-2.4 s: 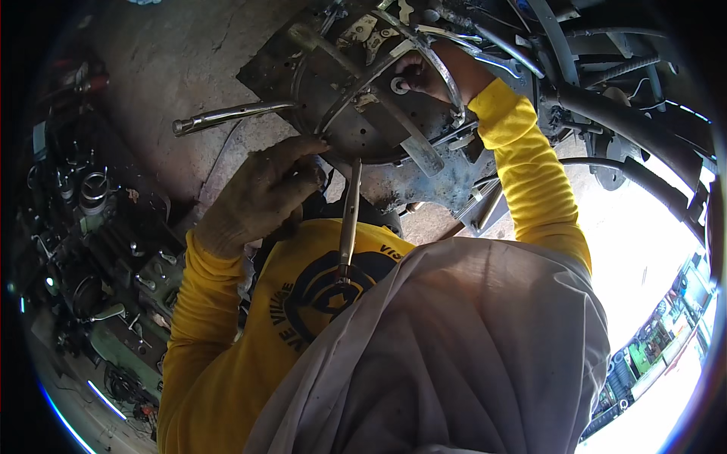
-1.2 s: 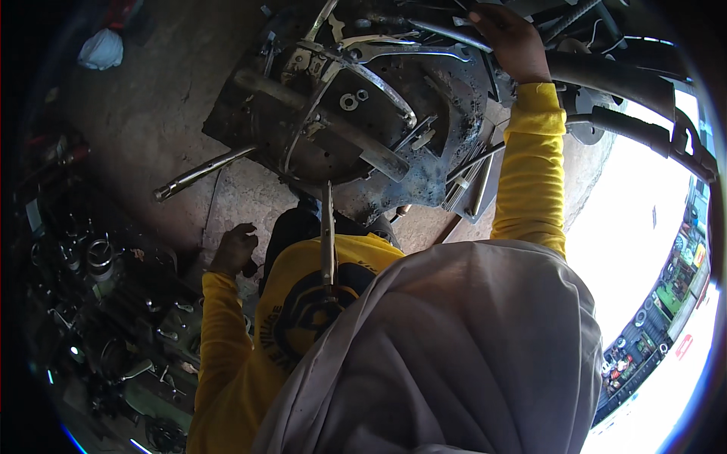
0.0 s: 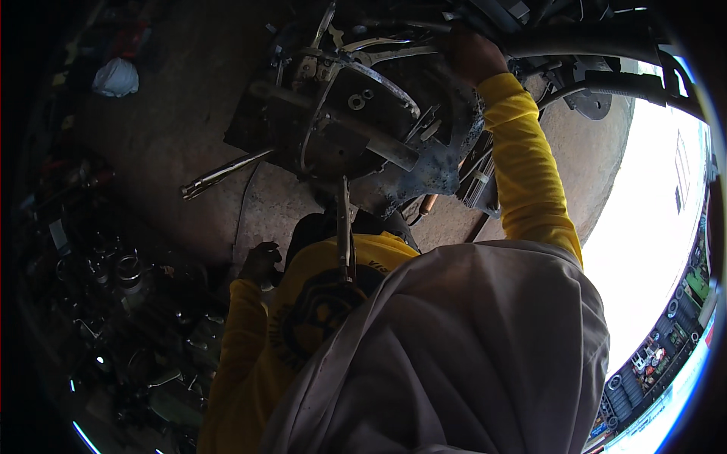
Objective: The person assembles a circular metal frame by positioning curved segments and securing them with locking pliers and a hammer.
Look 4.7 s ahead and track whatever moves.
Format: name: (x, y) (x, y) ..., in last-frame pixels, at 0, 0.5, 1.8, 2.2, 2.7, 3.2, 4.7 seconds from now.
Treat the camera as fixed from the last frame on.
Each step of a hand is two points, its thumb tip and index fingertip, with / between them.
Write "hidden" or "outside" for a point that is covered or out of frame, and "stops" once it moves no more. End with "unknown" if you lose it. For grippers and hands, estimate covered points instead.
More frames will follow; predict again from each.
right hand: (444, 50)/(436, 42) (434, 54)/(429, 49) (425, 33)/(415, 24) (362, 92)/(353, 79) (365, 80)/(364, 69) (413, 33)/(400, 26) (418, 23)/(403, 19)

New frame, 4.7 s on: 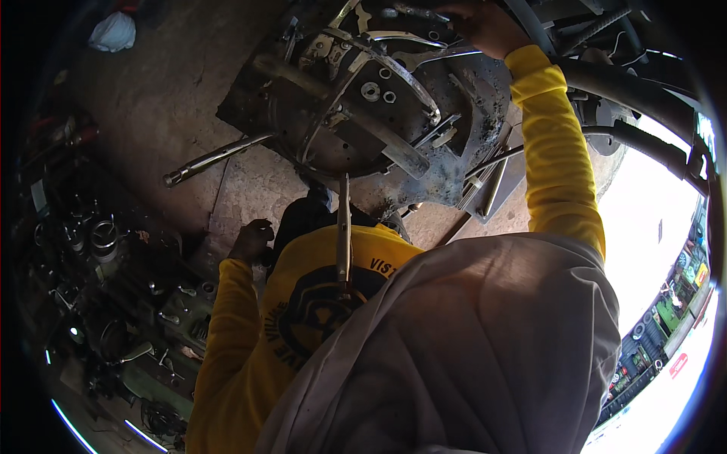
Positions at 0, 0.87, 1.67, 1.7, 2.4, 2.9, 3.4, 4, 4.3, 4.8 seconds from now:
small metal ring washer: (385, 73) (386, 72) (328, 110) (328, 110) hidden hidden hidden hidden hidden hidden
left hand: (270, 232)/(270, 223) (268, 234)/(268, 224) (269, 247)/(269, 230) (269, 249)/(270, 230) (269, 240)/(268, 228) (268, 243)/(269, 230) (270, 238)/(270, 230) (268, 243)/(272, 236) (273, 237)/(273, 232) (267, 248)/(270, 239)
right hand: (454, 22)/(438, 13) (396, 61)/(378, 57) (334, 96)/(322, 92) (333, 96)/(321, 91) (345, 79)/(328, 74) (389, 55)/(369, 45) (386, 56)/(367, 44) (341, 98)/(330, 88) (342, 98)/(335, 85) (369, 83)/(370, 68)

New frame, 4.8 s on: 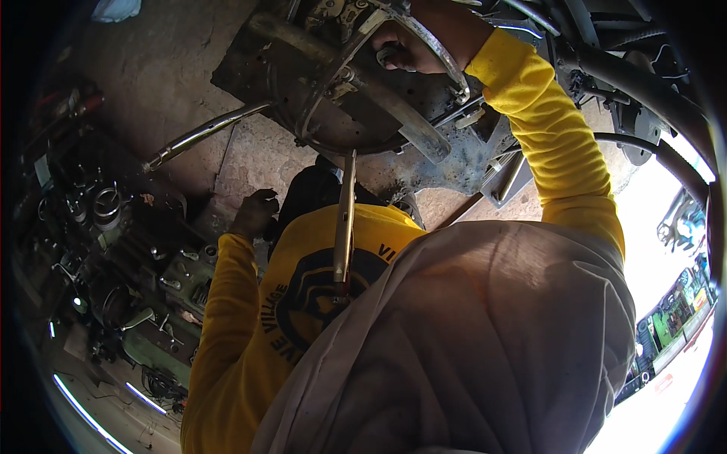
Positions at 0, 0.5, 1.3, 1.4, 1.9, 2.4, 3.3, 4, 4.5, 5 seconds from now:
wide flat metal washer: (387, 57) (391, 64) (342, 70) (342, 72) (342, 72) (342, 72) hidden hidden hidden hidden
steel hex nut: (410, 68) (410, 68) (410, 68) (410, 68) (402, 65) (396, 63) hidden hidden (391, 61) (391, 61)
right hand: (387, 48)/(389, 32) (393, 56)/(388, 40) (344, 69)/(334, 59) (345, 69)/(332, 56) (356, 75)/(333, 52) (415, 57)/(386, 15) (357, 77)/(345, 60) (353, 71)/(345, 56) (374, 62)/(367, 47) (375, 48)/(358, 29)

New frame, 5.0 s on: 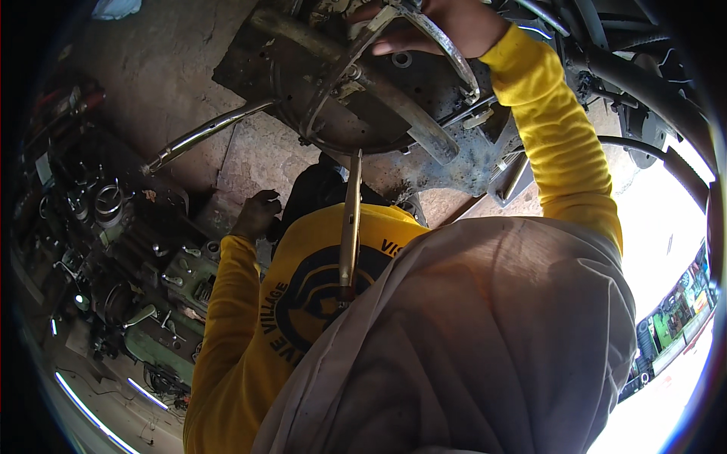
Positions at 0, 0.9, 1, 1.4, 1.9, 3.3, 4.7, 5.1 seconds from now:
steel hex nut: (402, 58) (402, 58) (402, 58) (402, 58) (396, 52) hidden (354, 69) (354, 70)
right hand: (387, 44)/(369, 24) (366, 76)/(347, 53) (367, 69)/(349, 46) (429, 26)/(415, 5) (400, 62)/(390, 30) (439, 13)/outside (364, 66)/(364, 45) (365, 48)/(347, 21)

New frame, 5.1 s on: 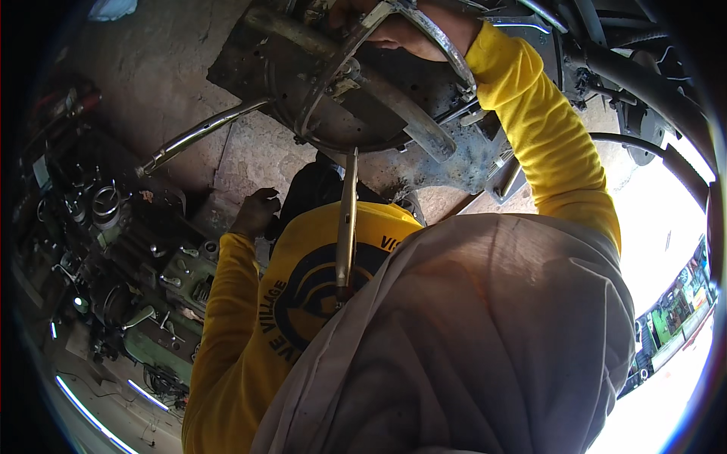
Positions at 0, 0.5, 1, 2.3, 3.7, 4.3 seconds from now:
right hand: (356, 46)/(337, 20) (355, 76)/(340, 52) (351, 80)/(327, 63) unknown

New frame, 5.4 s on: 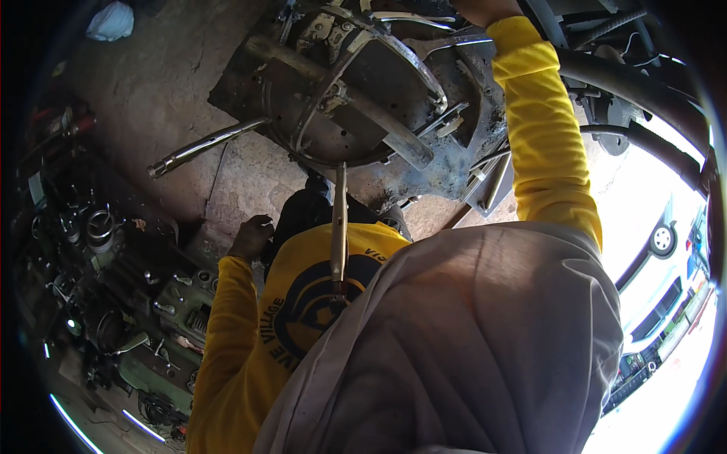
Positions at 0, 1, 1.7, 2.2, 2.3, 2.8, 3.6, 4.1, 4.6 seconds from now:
silver adjustable wrench: (445, 43) (410, 39) (347, 59) (405, 39) (383, 39) (337, 54) (360, 49) (338, 53) (359, 57)
right hand: outside (446, 26)/(446, 20) (369, 13)/(358, 2) (436, 34)/(436, 24) (413, 21)/(414, 14) (353, 6)/outside (386, 20)/(388, 7) (351, 0)/outside (387, 23)/(379, 18)

